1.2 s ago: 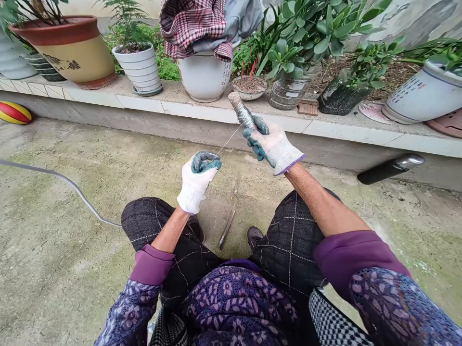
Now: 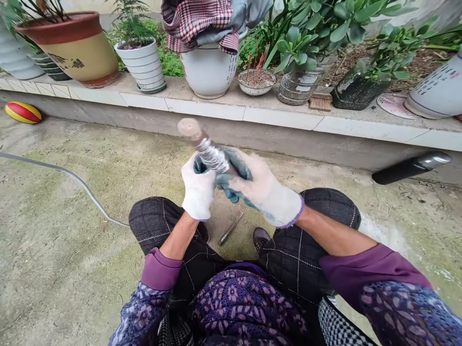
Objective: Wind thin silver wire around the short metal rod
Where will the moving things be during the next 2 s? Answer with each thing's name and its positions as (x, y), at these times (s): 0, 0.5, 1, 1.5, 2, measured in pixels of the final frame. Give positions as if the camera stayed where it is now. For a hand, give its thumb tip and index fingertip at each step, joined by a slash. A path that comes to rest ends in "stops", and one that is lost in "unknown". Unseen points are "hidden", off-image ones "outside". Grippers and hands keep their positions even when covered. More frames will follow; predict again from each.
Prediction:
rod wrapped with a thick coil of silver wire: (214, 159) (259, 123) (289, 109) (302, 104) (297, 103)
right hand: (212, 178)/(211, 160) (244, 149)/(237, 134) (266, 145)/(256, 121) (278, 141)/(273, 112) (279, 131)/(266, 113)

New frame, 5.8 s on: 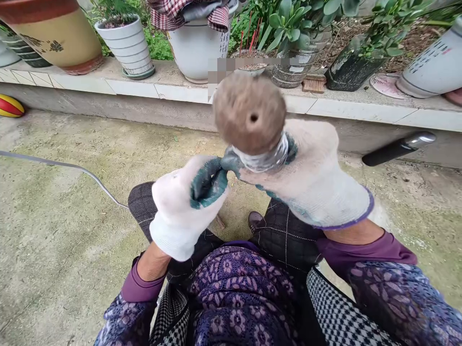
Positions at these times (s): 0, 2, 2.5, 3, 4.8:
rod wrapped with a thick coil of silver wire: (258, 139) (281, 129) (271, 134) (284, 133) hidden
left hand: (222, 180)/(220, 171) (223, 187)/(222, 185) (214, 208)/(214, 192) (210, 201)/(206, 188) (262, 185)/(263, 181)
right hand: (230, 168)/(239, 161) (233, 172)/(236, 163) (231, 184)/(234, 168) (235, 182)/(244, 166) unknown

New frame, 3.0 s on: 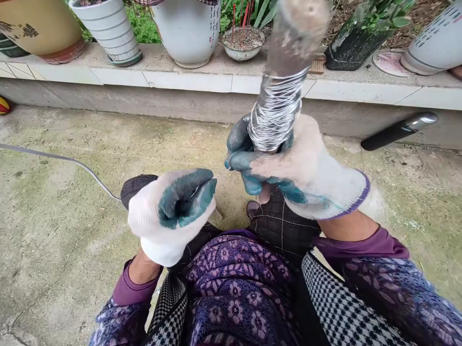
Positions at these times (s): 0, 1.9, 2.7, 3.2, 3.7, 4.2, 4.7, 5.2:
rod wrapped with a thick coil of silver wire: (276, 111) hidden (249, 96) (224, 173) (233, 121) (228, 161) (239, 138) (234, 119)
left hand: (203, 191)/(197, 178) (256, 173)/(258, 169) (210, 163)/(207, 159) (214, 138)/(212, 132) (218, 152)/(214, 151) (220, 152)/(222, 149) (214, 153)/(218, 150) (223, 157)/(227, 156)

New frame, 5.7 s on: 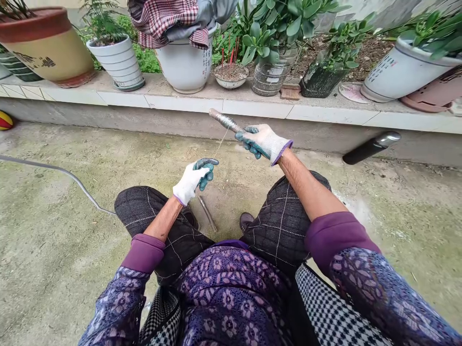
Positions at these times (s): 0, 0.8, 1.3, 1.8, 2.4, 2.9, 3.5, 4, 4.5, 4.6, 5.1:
rod wrapped with a thick coil of silver wire: (232, 126) (231, 129) (228, 129) (225, 136) (222, 144) (217, 171) (223, 155) (217, 165) (222, 136) (222, 131) (223, 132)
short rod with a thin band of wire: (207, 213) (207, 213) (207, 213) (207, 213) (207, 213) (207, 213) (208, 215) (213, 213) (204, 198) (206, 189) (215, 162)
left hand: (212, 169)/(217, 164) (209, 170)/(213, 167) (211, 169)/(211, 167) (211, 166)/(214, 165) (212, 169)/(217, 164) (213, 168)/(217, 167) (212, 165)/(217, 164) (208, 166)/(213, 165) (213, 146)/(214, 145) (213, 137)/(216, 138) (213, 140)/(218, 140)

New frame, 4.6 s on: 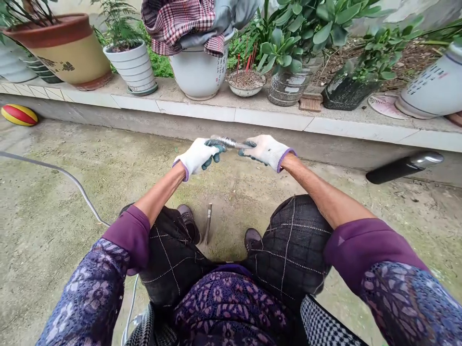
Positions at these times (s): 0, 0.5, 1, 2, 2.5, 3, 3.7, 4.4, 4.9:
rod wrapped with a thick coil of silver wire: (232, 143) (233, 146) (243, 152) (244, 162) (245, 138) (242, 167) (250, 135) (241, 148) (243, 158)
short rod with a thin band of wire: (208, 223) (217, 201) (212, 195) (203, 193) (210, 201) (208, 185) (207, 185) (208, 186) (212, 186)
left hand: (222, 151)/(225, 152) (221, 153)/(227, 154) (230, 156)/(234, 156) (232, 162)/(234, 163) (233, 152)/(238, 153) (230, 157)/(234, 159) (234, 154)/(238, 155) (229, 153)/(229, 155) (231, 158)/(234, 157)
right hand: (239, 155)/(243, 156) (244, 155)/(241, 158) (250, 163)/(251, 163) (253, 171)/(254, 170) (252, 152)/(250, 152) (253, 174)/(254, 174) (255, 151)/(253, 152) (251, 164)/(245, 164) (249, 167)/(251, 166)

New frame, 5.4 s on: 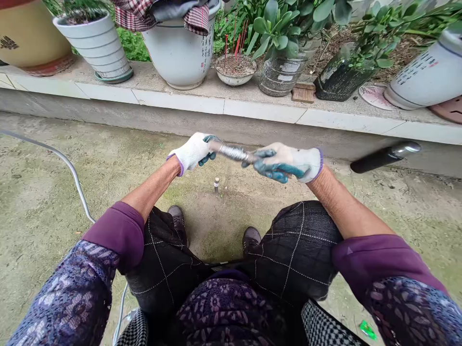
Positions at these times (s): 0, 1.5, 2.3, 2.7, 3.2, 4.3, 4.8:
rod wrapped with a thick coil of silver wire: (237, 155) (231, 173) (235, 138) (240, 131) (233, 165) (231, 164) (234, 135)
short rod with a thin band of wire: (217, 185) hidden (219, 186) (215, 178) (206, 179) (202, 182) (219, 187)
right hand: (250, 169)/(243, 166) (244, 182)/(244, 181) (240, 153)/(241, 153) (246, 154)/(239, 151) (242, 174)/(242, 171) (240, 172)/(240, 169) (240, 154)/(238, 151)

